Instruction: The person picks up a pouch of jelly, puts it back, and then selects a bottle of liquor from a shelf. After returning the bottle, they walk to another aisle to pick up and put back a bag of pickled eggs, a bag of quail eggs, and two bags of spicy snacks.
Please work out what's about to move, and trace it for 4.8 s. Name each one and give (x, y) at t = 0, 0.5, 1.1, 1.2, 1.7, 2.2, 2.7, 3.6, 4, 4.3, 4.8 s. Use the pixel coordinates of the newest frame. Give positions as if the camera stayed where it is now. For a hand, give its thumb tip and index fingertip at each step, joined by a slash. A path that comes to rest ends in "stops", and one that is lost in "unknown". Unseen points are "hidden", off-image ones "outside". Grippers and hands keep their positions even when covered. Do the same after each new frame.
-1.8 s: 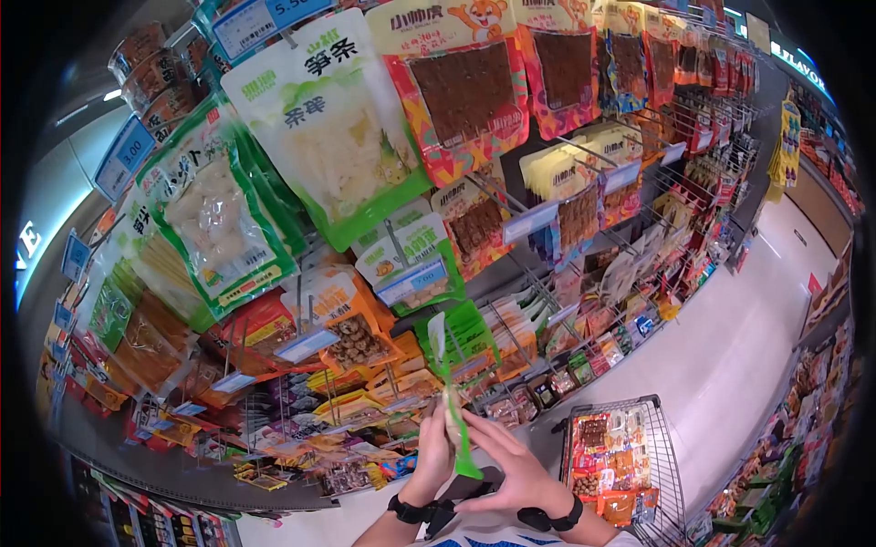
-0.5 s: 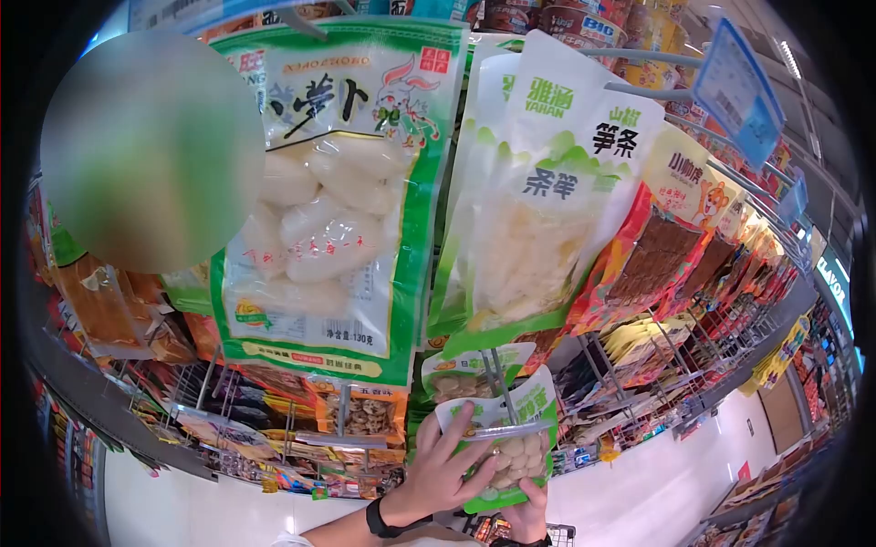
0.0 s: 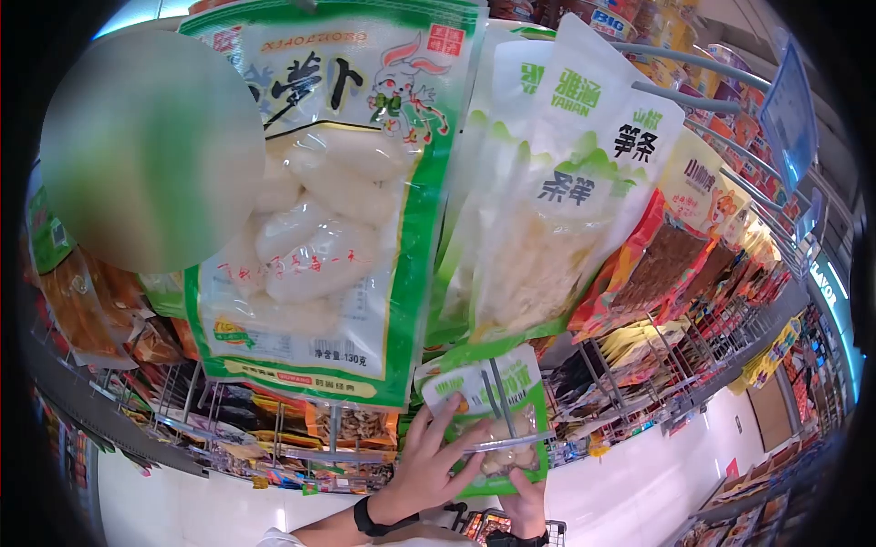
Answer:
green bag of pickled eggs: (490, 421) (459, 389) stops
left hand: (478, 457)/(486, 427) (483, 481)/(491, 451) outside/(476, 542) outside/(464, 546) outside outside outside outside outside outside outside
right hand: (510, 473)/(517, 435) (500, 479)/(501, 460) outside outside outside outside outside outside outside outside outside

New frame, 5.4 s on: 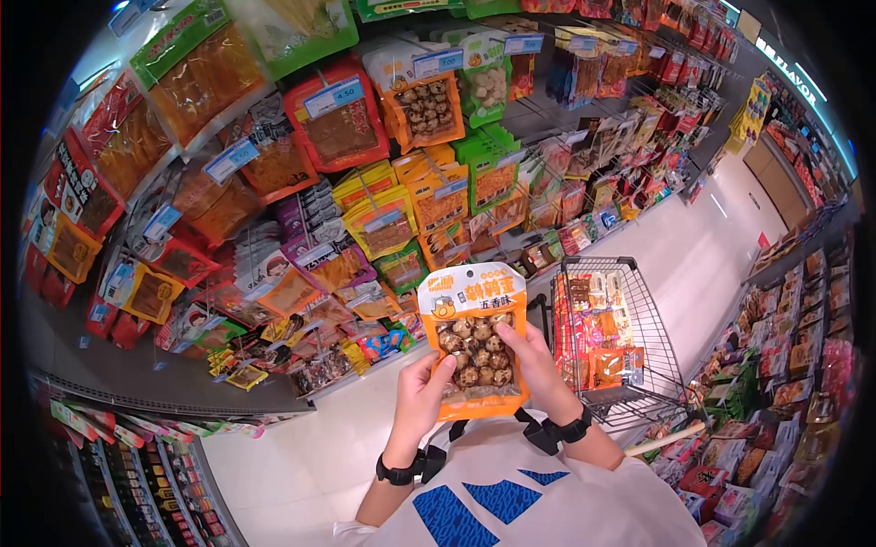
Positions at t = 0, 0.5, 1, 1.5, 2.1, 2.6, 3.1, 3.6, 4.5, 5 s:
orange bag of quail eggs: (475, 345) (471, 316) (422, 325) (442, 315) (470, 250) (516, 212) (532, 189) (521, 150) (471, 126) (469, 116)
left hand: (451, 358)/(458, 366) (446, 344)/(422, 315) (368, 338)/(433, 302) (409, 323)/(442, 299) (438, 245)/(448, 233) (504, 195)/(503, 187) (535, 165)/(512, 156) (512, 113)/(485, 101) (440, 104)/(436, 86) (440, 99)/(424, 85)
right hand: (502, 328)/(486, 323) (480, 351)/(478, 330) (462, 390)/(453, 362) (484, 351)/(477, 315) (520, 268)/(536, 222) (546, 209)/(534, 198) (566, 186)/(553, 175) (533, 163)/(514, 120) (467, 138)/(469, 110) (456, 138)/(466, 110)

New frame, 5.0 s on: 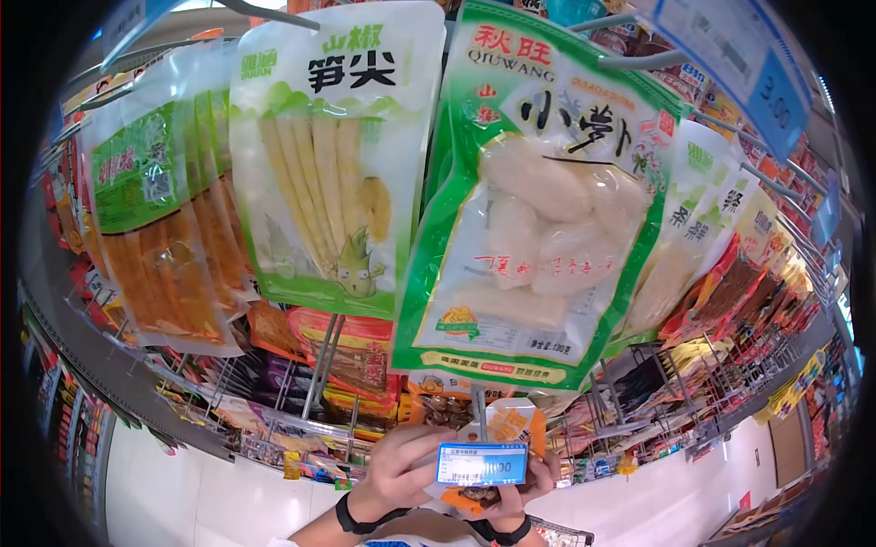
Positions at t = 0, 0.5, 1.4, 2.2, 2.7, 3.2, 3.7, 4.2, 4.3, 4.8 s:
orange bag of quail eggs: (490, 465) (483, 451) (456, 417) stops
cream and red spicy snack bag: (525, 540) (525, 540) (525, 540) (525, 540) (525, 540) (525, 540) (527, 540) outside outside outside
left hand: (458, 471)/(449, 452) (450, 446)/(457, 430) (430, 453)/(437, 420) (499, 534)/(496, 522) outside outside outside outside outside outside
right hand: (453, 497)/(485, 476) (453, 472)/(479, 453) (427, 471)/(463, 432) outside/(534, 534) outside outside outside outside outside outside

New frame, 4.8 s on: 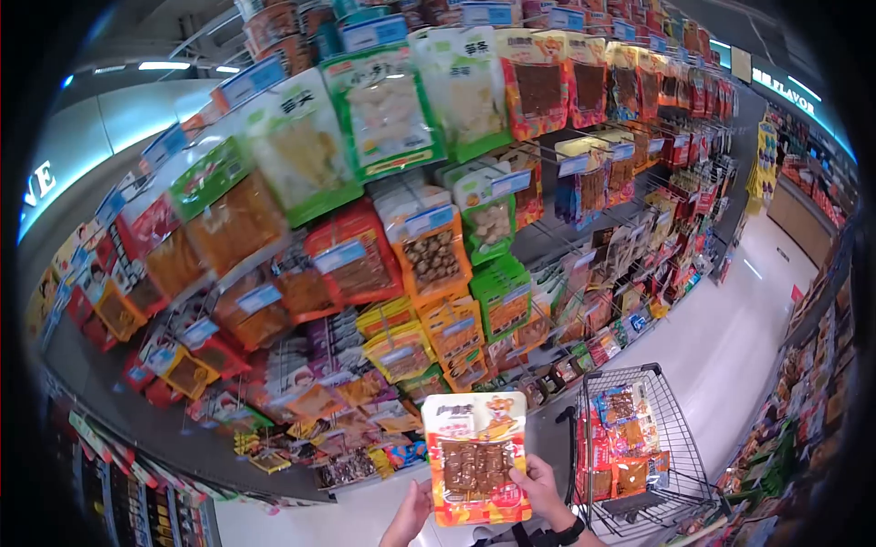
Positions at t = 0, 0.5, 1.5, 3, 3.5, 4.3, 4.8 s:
cream and red spicy snack bag: (476, 461) (423, 523) (575, 441) (667, 378) (612, 320) (536, 318) (552, 293)
cream and red spicy snack bag: hidden (411, 524) (422, 484) (495, 395) (507, 321) (480, 288) (498, 261)
left hand: (420, 489)/(439, 481) (396, 533)/(409, 520) (393, 501)/(400, 488) (511, 392)/(544, 385) (525, 324)/(556, 326) (493, 293)/(526, 297) (516, 260)/(545, 267)
right hand: (513, 472)/(513, 471) (466, 527)/(465, 515) (613, 462)/(609, 458) (653, 392)/(635, 385) (595, 337)/(575, 334) (570, 303)/(556, 297) (576, 300)/(571, 296)

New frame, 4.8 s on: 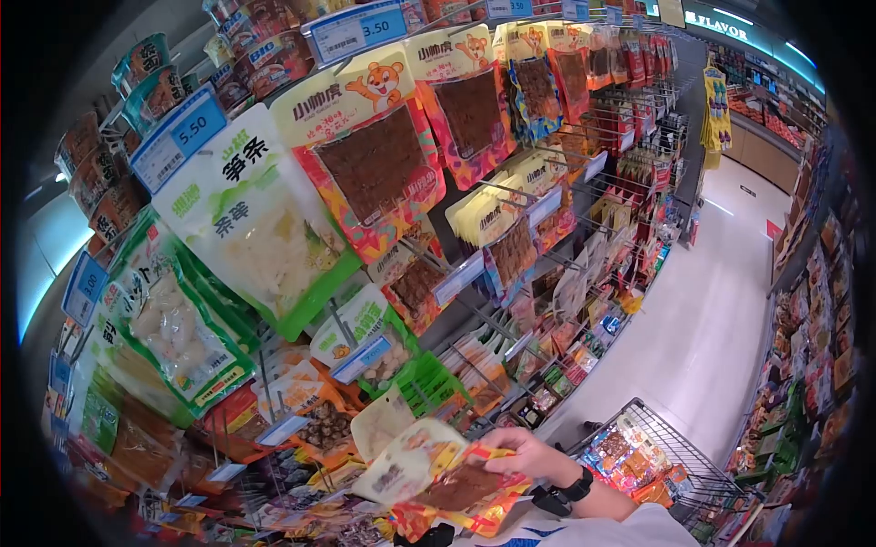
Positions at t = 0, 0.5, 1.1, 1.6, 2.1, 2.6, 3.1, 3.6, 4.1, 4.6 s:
cream and red spicy snack bag: (449, 484) (552, 315) (493, 303) (465, 304) (454, 306) (445, 305) (437, 291) (425, 293) (397, 292) (381, 254)
cream and red spicy snack bag: (386, 432) (445, 452) (404, 404) (413, 419) (424, 421) (396, 414) (427, 399) (447, 397) (453, 397) (505, 384)
left hand: (409, 425)/(451, 417) (425, 395)/(469, 381) (420, 363)/(463, 368) (432, 374)/(460, 383) (427, 367)/(468, 377) (412, 348)/(455, 370) (437, 344)/(462, 367) (427, 339)/(459, 360) (440, 367)/(475, 380) (443, 386)/(454, 395)
right hand: (490, 469)/(485, 460) (548, 361)/(547, 337) (503, 356)/(494, 340) (496, 343)/(489, 330) (501, 344)/(495, 330) (503, 353)/(493, 335) (495, 338)/(490, 329) (495, 342)/(491, 330) (474, 332)/(473, 324) (510, 312)/(492, 298)

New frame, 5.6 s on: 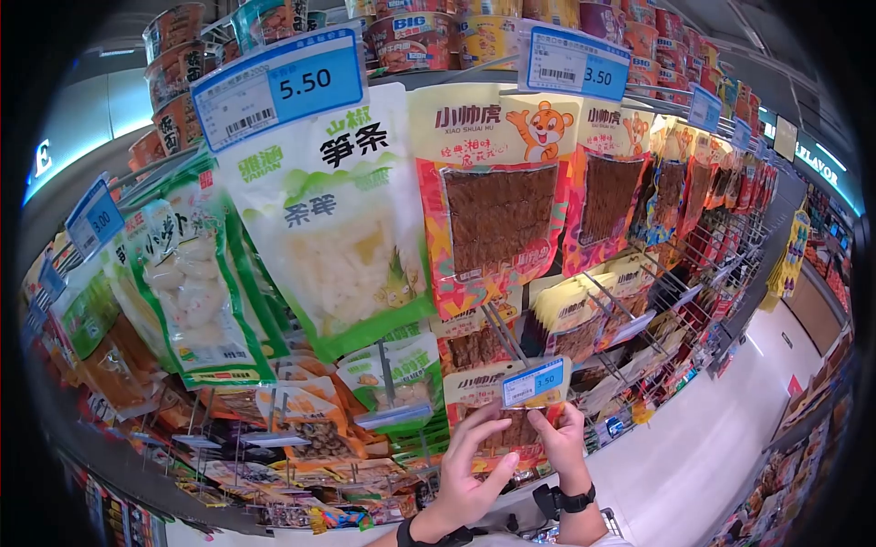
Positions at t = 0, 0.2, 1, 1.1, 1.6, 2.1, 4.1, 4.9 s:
cream and red spicy snack bag: (504, 417) (498, 418) (502, 405) (495, 393) (486, 350) stops
cream and blue spicy snack bag: hidden hidden hidden hidden hidden outside (556, 540) outside
left hand: (516, 457)/(506, 422) (515, 456)/(509, 423) (515, 458)/(516, 427) (510, 460)/(510, 430) (452, 488)/(456, 472) outside outside outside
right hand: (532, 414)/(532, 400) (527, 416)/(526, 403) (527, 399)/(529, 388) (521, 387)/(523, 378) (532, 403)/(555, 385) outside outside outside

